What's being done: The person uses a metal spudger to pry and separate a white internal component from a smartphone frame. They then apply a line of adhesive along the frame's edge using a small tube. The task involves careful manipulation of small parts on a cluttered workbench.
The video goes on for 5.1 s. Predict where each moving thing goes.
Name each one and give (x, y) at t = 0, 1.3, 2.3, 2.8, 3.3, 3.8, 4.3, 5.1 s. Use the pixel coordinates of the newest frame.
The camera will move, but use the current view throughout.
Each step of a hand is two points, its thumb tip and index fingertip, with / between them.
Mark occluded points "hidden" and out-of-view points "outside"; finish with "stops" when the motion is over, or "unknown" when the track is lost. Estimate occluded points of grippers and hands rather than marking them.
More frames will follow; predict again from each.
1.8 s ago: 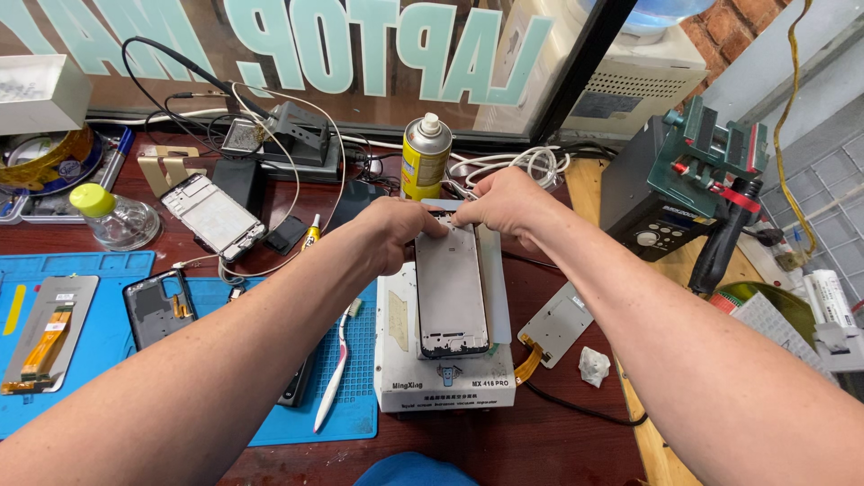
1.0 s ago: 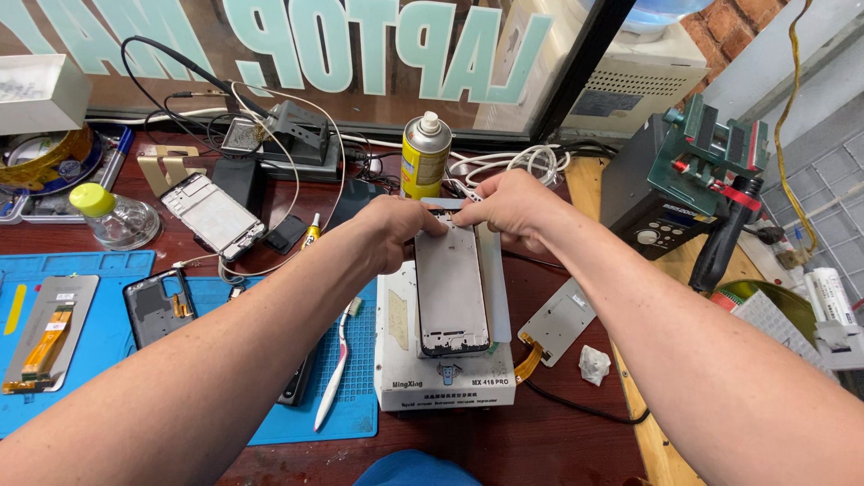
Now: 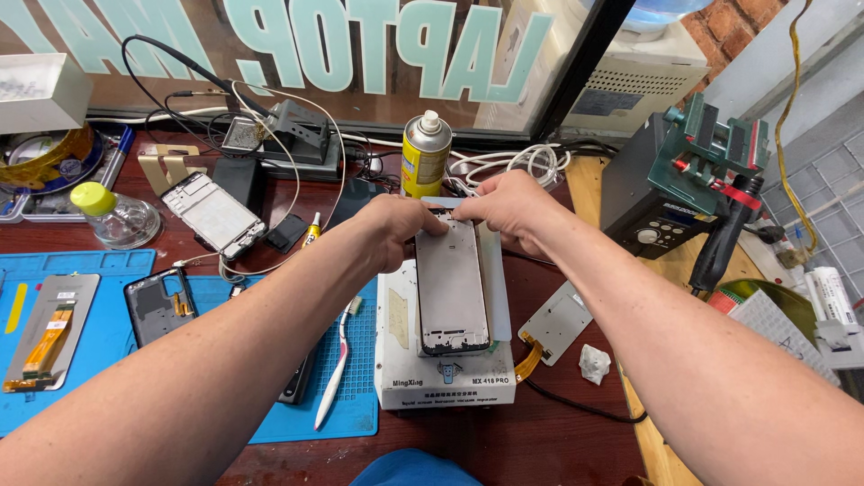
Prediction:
curved metal tweezers: (466, 188) (466, 187) (494, 222) (499, 223) (512, 207) (316, 259) (106, 324) (101, 357)
left hand: (445, 223)/(448, 213) (445, 223)/(449, 212) (445, 224)/(449, 213) (425, 223)/(423, 217) (416, 239)/(416, 239) (346, 232)/(348, 243) (131, 340)/(125, 335) (336, 259)/(323, 243)
right hand: (457, 214)/(471, 216) (451, 213)/(469, 211) (475, 238)/(478, 237) (483, 236)/(488, 243) (483, 225)/(481, 212) (354, 259)/(348, 247) (350, 269)/(338, 259) (372, 248)/(363, 243)

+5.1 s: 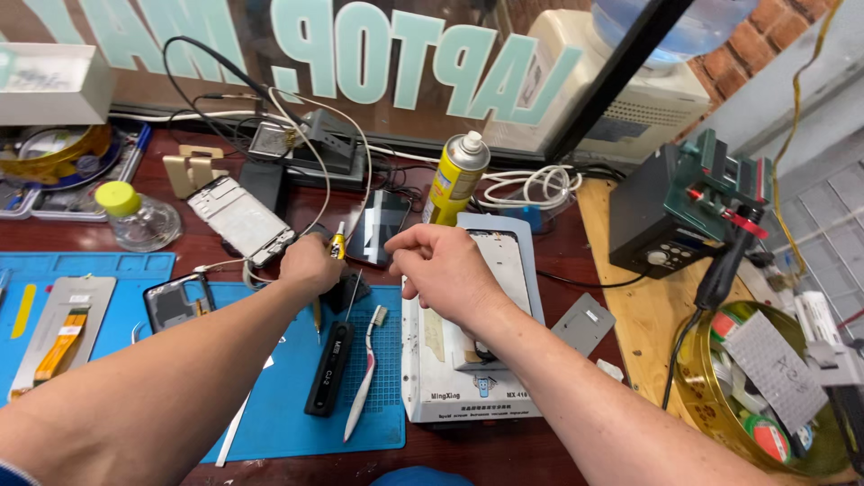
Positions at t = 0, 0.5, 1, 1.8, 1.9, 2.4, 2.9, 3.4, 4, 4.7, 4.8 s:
yellow adhesive tube: (337, 244) (303, 237) (381, 235) (520, 272) (519, 276) (541, 241) (552, 224) (596, 189) (573, 186) (580, 195) (585, 195)
tiny thin black strip: hidden hidden hidden (423, 242) (423, 242) (423, 242) hidden hidden (471, 199) (487, 202) (488, 202)
left hand: (343, 267)/(327, 250) (321, 262)/(311, 264) (383, 232)/(390, 242) (439, 280)/(439, 296) (447, 274)/(442, 297) (412, 240)/(408, 243) (405, 236)/(392, 237) (410, 207)/(405, 199) (445, 187)/(456, 191) (463, 197)/(458, 181) (458, 200)/(452, 182)
right hand: (401, 259)/(388, 253) (403, 244)/(391, 235) (397, 246)/(393, 224) (486, 234)/(481, 238) (489, 234)/(478, 244) (531, 208)/(508, 226) (546, 196)/(522, 216) (542, 174)/(533, 166) (483, 188)/(475, 160) (492, 190)/(492, 167) (498, 188)/(498, 166)

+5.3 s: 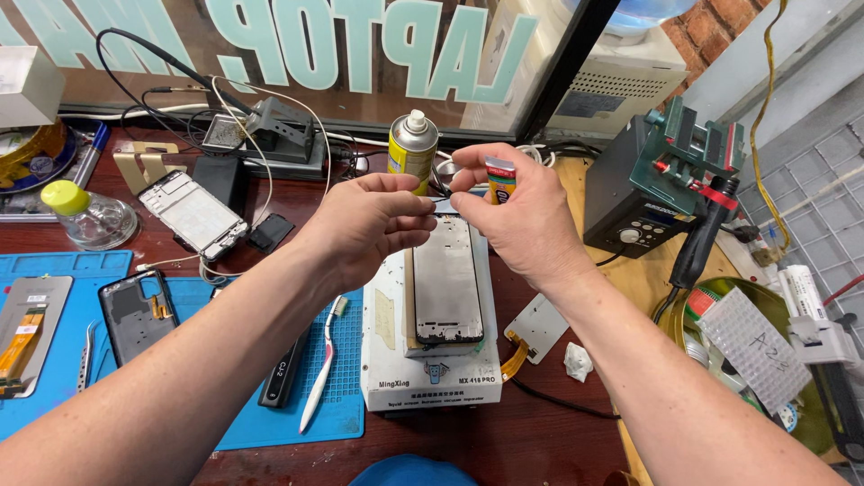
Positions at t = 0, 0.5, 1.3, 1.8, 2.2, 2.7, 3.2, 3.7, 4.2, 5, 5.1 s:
yellow adhesive tube: (499, 186) (489, 198) (470, 199) (466, 201) (463, 199) (472, 190) stops
tiny thin black strip: (440, 201) (442, 211) (433, 212) stops
left hand: (424, 203)/(419, 186) (427, 208)/(425, 192) (422, 208)/(421, 204) (420, 212)/(420, 210) (426, 212)/(417, 212) (430, 215)/(421, 214) (431, 214)/(419, 213) (430, 216)/(421, 216) (420, 213)/(422, 208) stops
right hand: (457, 199)/(458, 164) (453, 209)/(447, 171) (454, 210)/(445, 178) (448, 210)/(440, 181) (446, 210)/(438, 180) (449, 204)/(446, 187) (448, 212)/(449, 197) (446, 216)/(449, 202) (441, 217)/(446, 203) stops

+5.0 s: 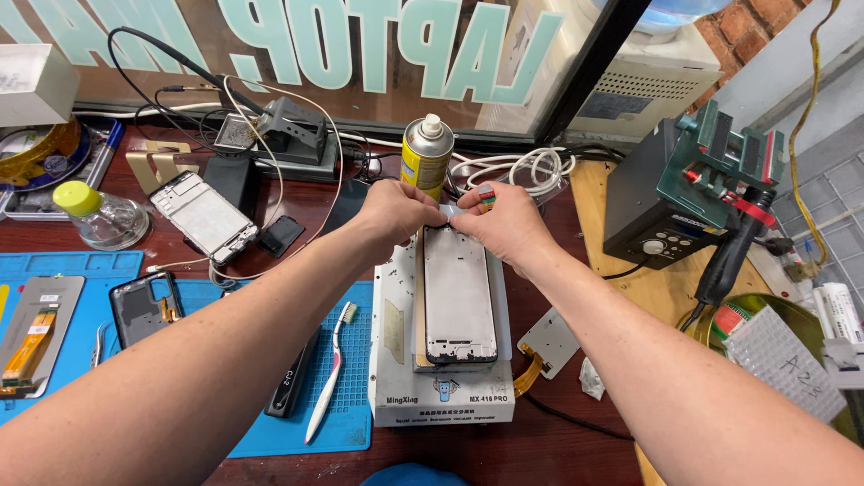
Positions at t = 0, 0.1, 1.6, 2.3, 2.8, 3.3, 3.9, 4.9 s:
left hand: (445, 219)/(434, 216) (446, 220)/(436, 215) (442, 220)/(435, 216) (436, 214)/(434, 212) (419, 197)/(416, 205) (416, 214)/(411, 214) (444, 221)/(429, 218) (442, 219)/(427, 218)

